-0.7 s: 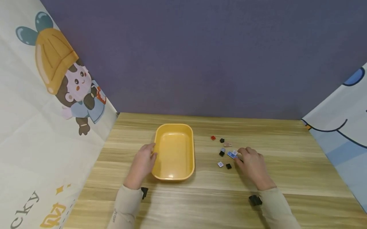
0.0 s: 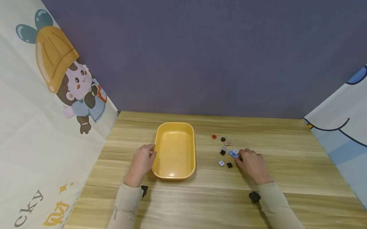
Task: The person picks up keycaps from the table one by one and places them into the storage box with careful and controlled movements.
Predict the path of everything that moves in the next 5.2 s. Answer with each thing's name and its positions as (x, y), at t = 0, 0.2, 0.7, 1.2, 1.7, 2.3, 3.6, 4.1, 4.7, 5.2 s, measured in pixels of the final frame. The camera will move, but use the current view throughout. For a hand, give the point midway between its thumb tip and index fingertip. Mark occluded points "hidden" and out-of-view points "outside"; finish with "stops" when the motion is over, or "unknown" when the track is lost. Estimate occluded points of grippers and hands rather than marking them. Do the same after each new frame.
blue rectangular keycap: (233, 155) (234, 154) (228, 149) (215, 143) (197, 146) (190, 150) (180, 159) stops
right hand: (240, 162) (240, 161) (235, 154) (220, 148) (203, 150) (195, 154) (223, 147) (234, 144) stops

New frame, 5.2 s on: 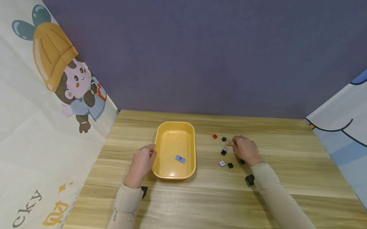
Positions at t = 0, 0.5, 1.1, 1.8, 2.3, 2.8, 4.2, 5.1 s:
pink rectangular keycap: (229, 143) (225, 140) (201, 137) (188, 142) (186, 150) stops
right hand: (236, 144) (230, 142) (205, 141) (192, 145) (198, 143) (216, 145) (235, 166) (232, 164)

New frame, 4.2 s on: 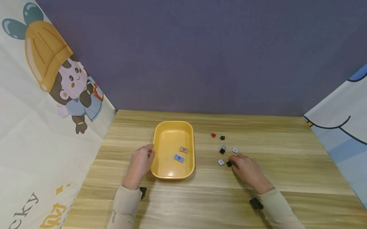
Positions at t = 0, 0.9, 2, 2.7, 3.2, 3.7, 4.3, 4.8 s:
black keycap: (229, 163) (226, 159) (191, 148) (181, 154) stops
right hand: (233, 165) (230, 162) (195, 151) (200, 151) (222, 149) (240, 152) stops

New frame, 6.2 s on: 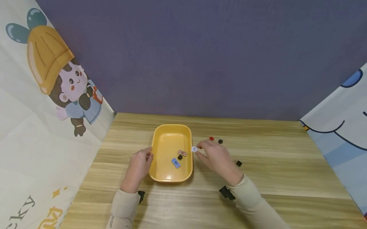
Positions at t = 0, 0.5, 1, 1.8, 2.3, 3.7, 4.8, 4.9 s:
white square keycap: (194, 149) (189, 152) (181, 160) stops
black square keycap: (239, 163) (239, 163) (239, 163) (239, 163) (239, 163) (239, 162) (198, 138) (194, 138)
right hand: (198, 152) (192, 154) (197, 154) (225, 153) (243, 160) (244, 167) (202, 141) (198, 140)

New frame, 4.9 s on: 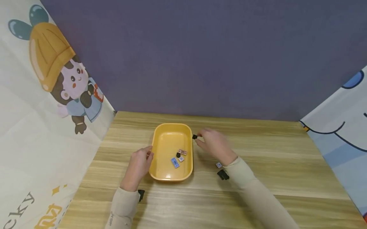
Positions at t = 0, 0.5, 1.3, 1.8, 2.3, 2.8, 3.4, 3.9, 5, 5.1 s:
black square keycap: (194, 137) (189, 138) (165, 146) stops
small black keycap: (221, 141) (221, 141) (221, 141) (221, 141) (220, 141) (220, 141) (213, 135) (191, 135) (185, 145) (185, 145)
right hand: (199, 139) (192, 139) (205, 140) (220, 141) (224, 142) (224, 143) (215, 137) (194, 137) (203, 136) (207, 136)

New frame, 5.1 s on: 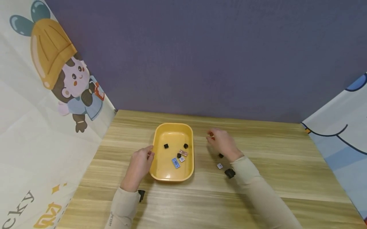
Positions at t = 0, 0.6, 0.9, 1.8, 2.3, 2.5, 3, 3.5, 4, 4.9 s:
red keycap: (213, 138) (213, 138) (212, 138) (209, 137) (194, 135) (186, 136) (175, 139) (175, 154) stops
right hand: (209, 136) (219, 140) (216, 142) (212, 140) (197, 138) (189, 140) (178, 141) (188, 141) (217, 148) (225, 171)

